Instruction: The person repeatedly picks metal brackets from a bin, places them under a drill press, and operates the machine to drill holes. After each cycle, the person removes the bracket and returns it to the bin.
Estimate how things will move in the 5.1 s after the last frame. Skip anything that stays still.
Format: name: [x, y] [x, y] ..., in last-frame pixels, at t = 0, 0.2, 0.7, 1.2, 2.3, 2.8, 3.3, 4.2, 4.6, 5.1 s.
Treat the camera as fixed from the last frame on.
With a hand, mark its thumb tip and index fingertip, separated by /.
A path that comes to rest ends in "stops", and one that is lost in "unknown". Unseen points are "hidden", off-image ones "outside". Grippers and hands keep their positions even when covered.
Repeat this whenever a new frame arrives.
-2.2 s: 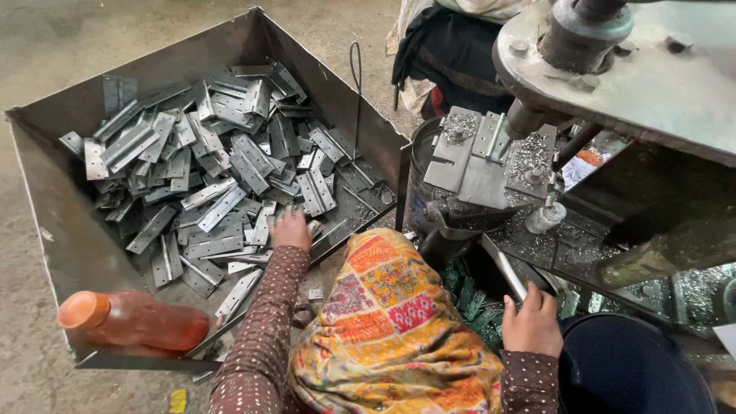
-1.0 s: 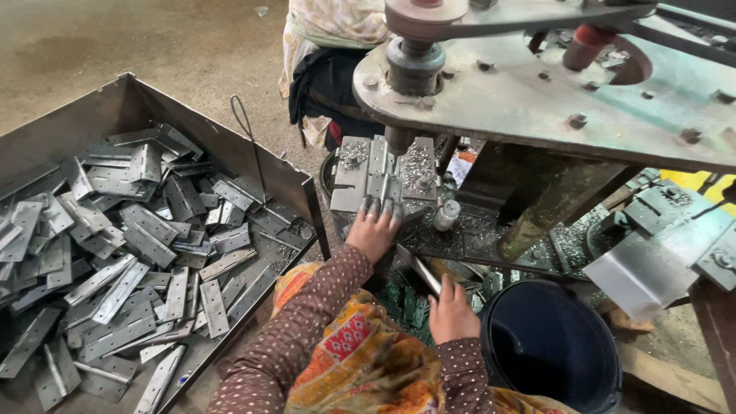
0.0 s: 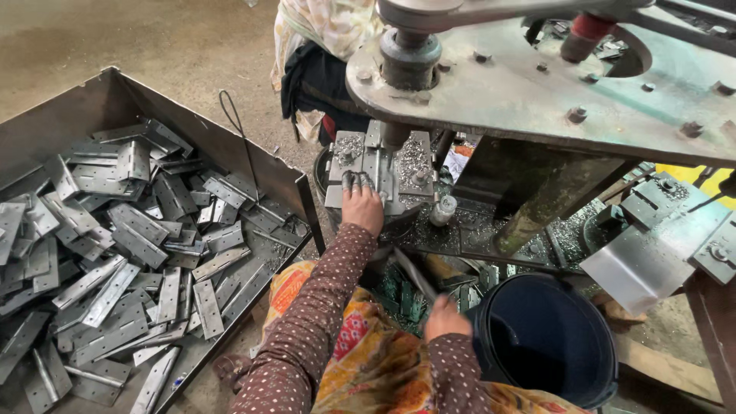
steel hinge bracket: [376, 174] [378, 171] [380, 158] [378, 152] [369, 192] [375, 187] [377, 182] [376, 178] [376, 155] [377, 152]
left hand: [374, 201]/[370, 193] [372, 203]/[369, 196] [375, 193]/[373, 190] [370, 178]/[369, 175] [364, 206]/[366, 191] [379, 211]/[369, 199] [372, 204]/[368, 197] [376, 204]/[369, 200] [377, 191]/[373, 188] [373, 183]/[370, 181]
right hand: [439, 316]/[451, 307] [428, 326]/[443, 311] [424, 325]/[439, 307] [424, 321]/[437, 312] [422, 299]/[440, 274] [430, 300]/[440, 279] [421, 311]/[442, 295] [418, 321]/[441, 301] [408, 336]/[436, 305] [412, 335]/[431, 313]

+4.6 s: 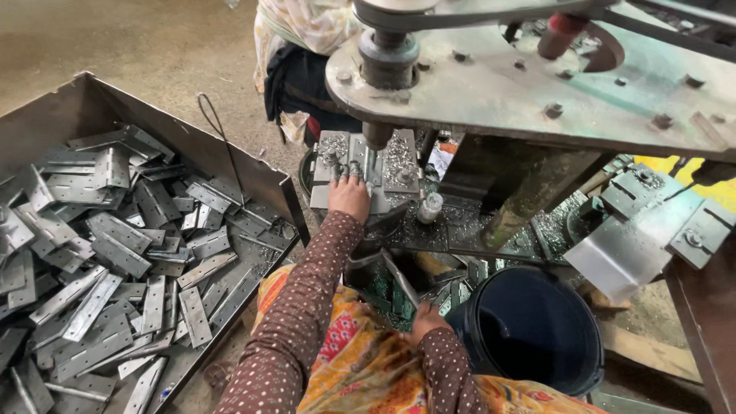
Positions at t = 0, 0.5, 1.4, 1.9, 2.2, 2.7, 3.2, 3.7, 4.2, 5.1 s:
steel hinge bracket: [208, 245] [208, 245] [216, 255] [205, 243] [269, 196] [363, 214] [359, 197] [359, 198] [357, 195] [357, 190]
left hand: [366, 197]/[362, 195] [361, 190]/[358, 188] [235, 248]/[231, 241] [198, 239]/[186, 233] [243, 200]/[222, 193] [362, 247]/[341, 218] [370, 223]/[356, 214] [366, 225]/[357, 217] [358, 220]/[352, 212] [356, 212]/[351, 208]
right hand: [401, 341]/[429, 309] [406, 340]/[424, 317] [415, 295]/[428, 268] [409, 297]/[423, 273] [407, 301]/[421, 277] [406, 304]/[422, 276] [410, 311]/[426, 286] [410, 317]/[427, 303] [406, 323]/[428, 307] [404, 337]/[426, 321]

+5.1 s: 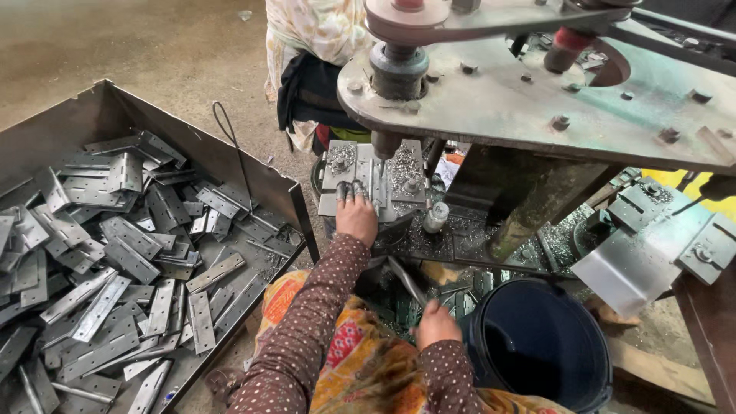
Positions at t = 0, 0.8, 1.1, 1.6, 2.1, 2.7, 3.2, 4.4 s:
metal drill press lever: [408, 283] [406, 282] [413, 275] [411, 275] [411, 276] [413, 267] [414, 268] [408, 280]
steel hinge bracket: [370, 182] [373, 160] [369, 162] [368, 164] [371, 166] [368, 195] [360, 193] [369, 175]
left hand: [368, 205]/[362, 200] [367, 182]/[364, 184] [366, 186]/[361, 185] [363, 185]/[360, 185] [365, 189]/[362, 189] [369, 205]/[367, 203] [354, 217]/[344, 196] [365, 200]/[361, 192]
right hand: [414, 329]/[435, 314] [412, 329]/[441, 298] [414, 315]/[441, 291] [412, 315]/[435, 293] [413, 311]/[435, 287] [413, 293]/[431, 269] [414, 295]/[432, 271] [413, 329]/[437, 302]

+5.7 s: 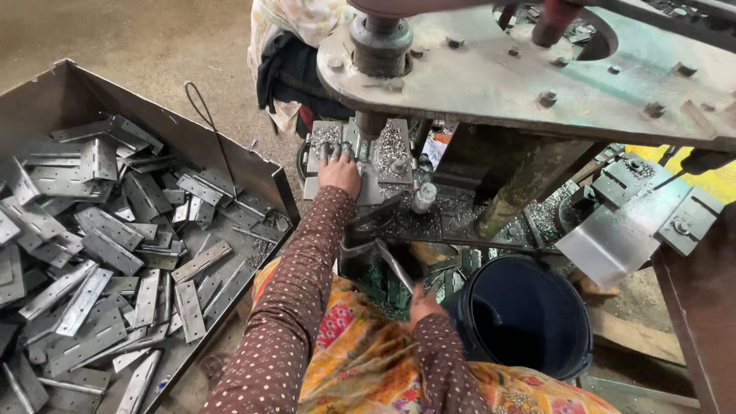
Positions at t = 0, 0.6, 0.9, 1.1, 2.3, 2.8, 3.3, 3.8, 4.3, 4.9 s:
metal drill press lever: [396, 268] [413, 258] [411, 254] [408, 254] [406, 258] [406, 258] [400, 265] [400, 260] [397, 256] [394, 267]
steel hinge bracket: [358, 144] [355, 141] [355, 141] [355, 141] [355, 141] [355, 141] [351, 127] [355, 114] hidden hidden
steel hinge bracket: [201, 261] [201, 261] [201, 261] [190, 254] [309, 185] [345, 187] [352, 164] [354, 154] [352, 147] [348, 136]
left hand: [359, 172]/[351, 169] [217, 265]/[203, 262] [202, 279]/[199, 264] [205, 259]/[206, 251] [340, 205]/[332, 188] [356, 215]/[341, 193] [360, 189]/[352, 181] [358, 183]/[355, 179] [357, 180]/[354, 178] [350, 161]/[348, 159]
right hand: [405, 325]/[425, 283] [416, 283]/[432, 257] [413, 278]/[426, 251] [411, 280]/[425, 254] [406, 279]/[421, 254] [410, 280]/[424, 259] [418, 304]/[430, 286] [408, 299]/[428, 287] [410, 292]/[428, 281] [410, 302]/[421, 289]

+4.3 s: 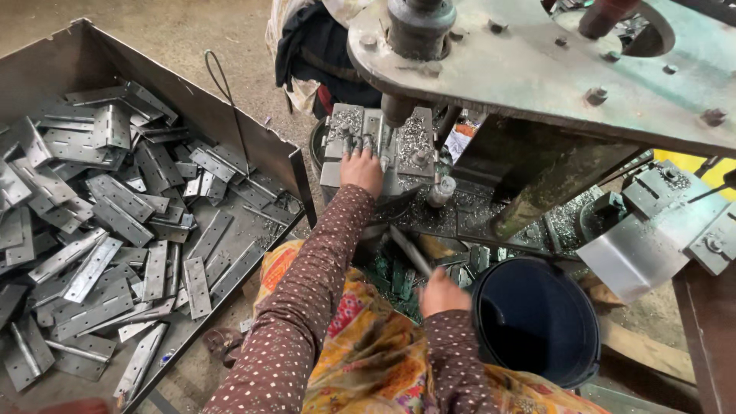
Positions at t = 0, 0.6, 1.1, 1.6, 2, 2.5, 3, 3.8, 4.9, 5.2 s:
steel hinge bracket: [377, 136] [374, 123] [381, 180] [367, 168] [359, 170] [374, 168] [373, 169] [373, 167] [376, 148] [379, 124]
left hand: [376, 169]/[373, 167] [370, 149]/[368, 146] [373, 209]/[374, 194] [379, 180]/[374, 179] [357, 200]/[344, 185] [383, 198]/[370, 186] [375, 202]/[366, 195] [372, 191]/[364, 184] [374, 170]/[366, 164] [372, 158]/[369, 159]
right hand: [421, 291]/[441, 281] [420, 300]/[433, 287] [421, 283]/[441, 264] [417, 281]/[436, 259] [415, 282]/[433, 264] [412, 307]/[435, 290] [431, 281]/[443, 285] [422, 293]/[438, 282] [418, 297]/[442, 277] [410, 315]/[436, 288]

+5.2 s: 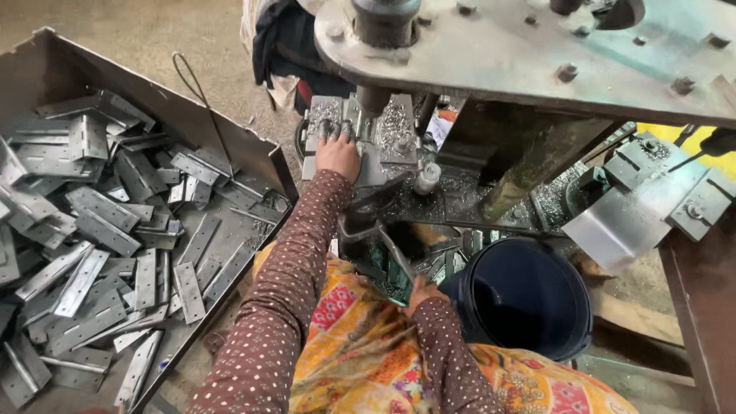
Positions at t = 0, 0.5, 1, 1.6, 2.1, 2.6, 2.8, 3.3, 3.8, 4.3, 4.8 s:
metal drill press lever: [397, 255] [409, 245] [405, 247] [409, 247] [403, 251] [405, 255] [405, 250] [392, 253] [397, 253] [392, 264] [392, 263]
steel hinge bracket: [358, 123] [353, 128] [353, 128] [353, 128] [353, 128] [353, 128] [353, 128] [349, 106] hidden hidden hidden
steel hinge bracket: [189, 291] [189, 291] [177, 291] [185, 283] [197, 252] [357, 187] [359, 177] [353, 151] [354, 145] [352, 152] [356, 138]
left hand: [354, 157]/[351, 157] [204, 283]/[182, 283] [191, 305]/[186, 305] [193, 302]/[187, 302] [192, 252]/[178, 241] [358, 212]/[352, 203] [360, 202]/[355, 195] [350, 185]/[345, 180] [355, 173]/[352, 172] [352, 176]/[345, 172] [356, 168]/[352, 169]
right hand: [401, 309]/[424, 281] [411, 268]/[428, 245] [409, 274]/[426, 249] [411, 273]/[428, 250] [411, 278]/[427, 257] [410, 278]/[426, 259] [411, 278]/[427, 259] [403, 301]/[419, 288] [403, 299]/[425, 280] [405, 294]/[418, 286] [401, 304]/[421, 290]

